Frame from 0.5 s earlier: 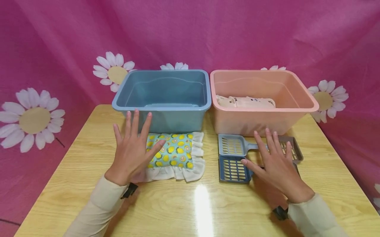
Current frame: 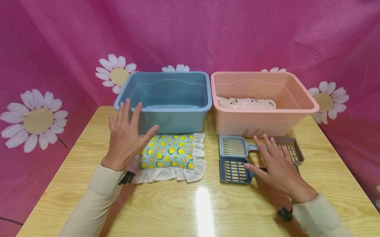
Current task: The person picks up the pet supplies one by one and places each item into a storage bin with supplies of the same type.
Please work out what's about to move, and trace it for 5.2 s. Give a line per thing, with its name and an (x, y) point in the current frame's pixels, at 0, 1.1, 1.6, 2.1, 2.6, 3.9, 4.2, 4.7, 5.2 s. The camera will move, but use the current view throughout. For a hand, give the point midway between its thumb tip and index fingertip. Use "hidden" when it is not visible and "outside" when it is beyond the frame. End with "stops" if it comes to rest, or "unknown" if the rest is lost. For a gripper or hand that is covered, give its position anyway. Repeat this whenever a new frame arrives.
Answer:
dark blue litter scoop: (237, 170) (237, 170) (237, 170) (239, 170) (239, 171) (238, 160) (235, 156) (229, 146) (220, 130)
left hand: (152, 116) (140, 103) (138, 100) (136, 100) stops
right hand: (250, 149) (252, 162) (252, 165) (253, 167) (253, 166) (255, 160) (253, 154) (250, 145) (244, 131)

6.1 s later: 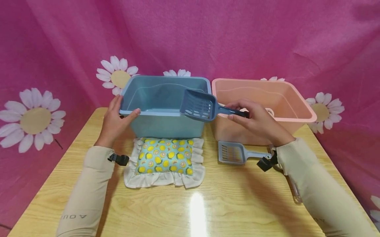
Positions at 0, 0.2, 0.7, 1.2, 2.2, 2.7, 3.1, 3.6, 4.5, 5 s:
dark blue litter scoop: (202, 107) (197, 102) (182, 94) (171, 93) (166, 101) (167, 104) (167, 105) (166, 110) stops
right hand: (228, 113) (222, 109) (207, 100) (195, 98) (188, 101) (188, 103) (187, 103) (184, 104) (190, 104) (201, 106)

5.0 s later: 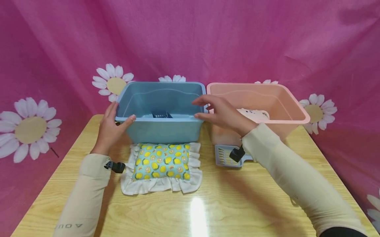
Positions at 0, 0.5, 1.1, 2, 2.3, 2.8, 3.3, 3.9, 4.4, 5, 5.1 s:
right hand: (196, 111) (210, 117) (238, 126) (252, 140) (253, 144) (252, 148) (250, 151) (247, 155) stops

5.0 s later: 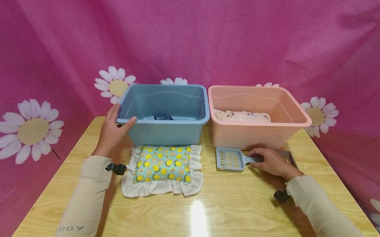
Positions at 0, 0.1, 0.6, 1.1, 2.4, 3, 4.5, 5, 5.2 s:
light blue litter scoop: (233, 159) (233, 159) (233, 160) (232, 160) (229, 156) (226, 152) (217, 135) (212, 124) (209, 122)
right hand: (247, 160) (247, 159) (248, 160) (246, 159) (246, 156) (244, 152) (241, 138) (236, 129) (234, 125)

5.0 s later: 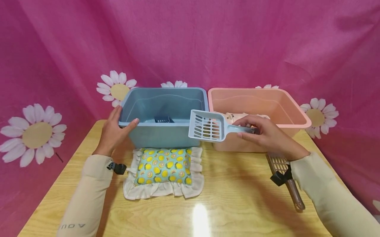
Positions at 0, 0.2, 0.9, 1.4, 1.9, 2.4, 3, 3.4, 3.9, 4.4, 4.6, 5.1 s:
light blue litter scoop: (211, 126) (208, 124) (195, 114) (189, 107) (181, 102) (176, 101) (168, 103) (165, 105) (165, 108) (165, 109) (166, 110) (164, 120)
right hand: (236, 131) (233, 127) (220, 118) (214, 112) (206, 107) (200, 106) (191, 106) (188, 107) (186, 108) stops

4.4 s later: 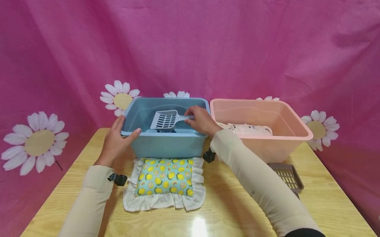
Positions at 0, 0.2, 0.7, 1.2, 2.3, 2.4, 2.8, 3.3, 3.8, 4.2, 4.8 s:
light blue litter scoop: (167, 119) (167, 120) (166, 130) stops
right hand: (187, 118) (187, 119) (187, 119) (188, 117) (204, 120) (209, 120) (224, 125) (247, 137) (268, 153) (278, 163) (289, 174)

